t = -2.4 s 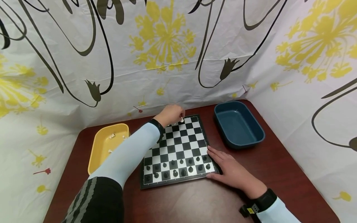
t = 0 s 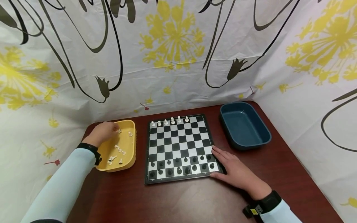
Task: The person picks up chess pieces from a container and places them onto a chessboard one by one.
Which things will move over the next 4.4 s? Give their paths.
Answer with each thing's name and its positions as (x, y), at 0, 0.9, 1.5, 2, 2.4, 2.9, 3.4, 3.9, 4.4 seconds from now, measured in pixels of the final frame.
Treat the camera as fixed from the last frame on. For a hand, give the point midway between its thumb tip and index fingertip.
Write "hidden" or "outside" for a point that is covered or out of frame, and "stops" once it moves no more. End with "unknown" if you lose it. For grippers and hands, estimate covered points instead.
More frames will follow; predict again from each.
white chess knight: (119, 131) (120, 134) (120, 133) (137, 118) (170, 111) (189, 112) (194, 118) stops
left hand: (119, 132) (120, 136) (120, 134) (137, 118) (172, 111) (192, 111) (197, 117) (196, 117) (179, 113)

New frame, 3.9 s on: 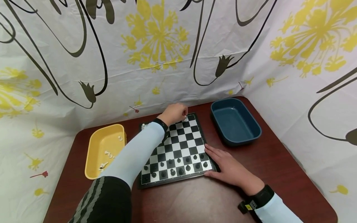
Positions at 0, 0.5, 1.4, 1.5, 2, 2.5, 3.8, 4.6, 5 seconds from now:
white chess rook: (120, 138) (120, 138) (120, 138) (120, 138) (118, 137) (118, 134) (183, 114) (192, 117) (192, 118)
left hand: (187, 116) (169, 114) (118, 135) (119, 137) (120, 140) (117, 135) (184, 113) (193, 117) (193, 117)

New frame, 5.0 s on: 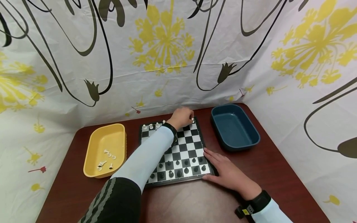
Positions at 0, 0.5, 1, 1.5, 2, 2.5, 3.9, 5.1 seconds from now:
white chess pawn: (114, 157) (114, 157) (114, 157) (114, 157) (113, 156) (113, 156) (115, 140) (143, 130)
left hand: (194, 121) (177, 119) (121, 135) (114, 153) (115, 158) (115, 158) (117, 142) (144, 130)

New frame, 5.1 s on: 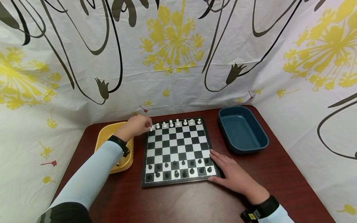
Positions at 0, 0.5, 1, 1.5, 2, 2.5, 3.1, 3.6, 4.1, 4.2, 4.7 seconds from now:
white chess pawn: (116, 152) (116, 152) (116, 152) (116, 152) (116, 152) (116, 152) (117, 152) (116, 148) (128, 134) (134, 133) (154, 126)
left hand: (152, 129) (152, 132) (152, 132) (141, 127) (116, 140) (117, 150) (117, 153) (117, 150) (131, 136) (136, 134) (155, 126)

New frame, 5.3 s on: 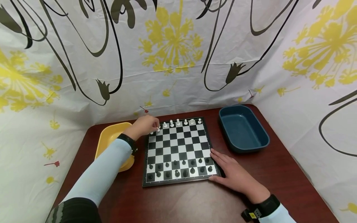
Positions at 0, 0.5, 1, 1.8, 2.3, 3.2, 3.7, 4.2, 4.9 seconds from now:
white chess pawn: (108, 164) (108, 164) (108, 164) (108, 164) (108, 164) (110, 162) (111, 161) (123, 138) (159, 127)
left hand: (160, 130) (161, 132) (154, 128) (119, 139) (115, 153) (109, 165) (111, 161) (125, 140) (162, 125)

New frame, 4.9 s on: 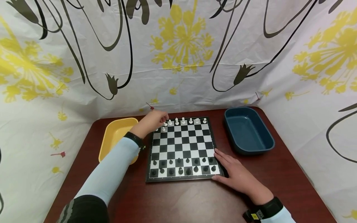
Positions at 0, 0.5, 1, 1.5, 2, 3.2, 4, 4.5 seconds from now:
white chess pawn: (116, 154) (116, 154) (116, 154) (116, 154) (116, 154) (118, 151) (127, 140) (151, 127)
left hand: (167, 123) (172, 127) (168, 124) (127, 133) (120, 142) (121, 150) (128, 140) (152, 127)

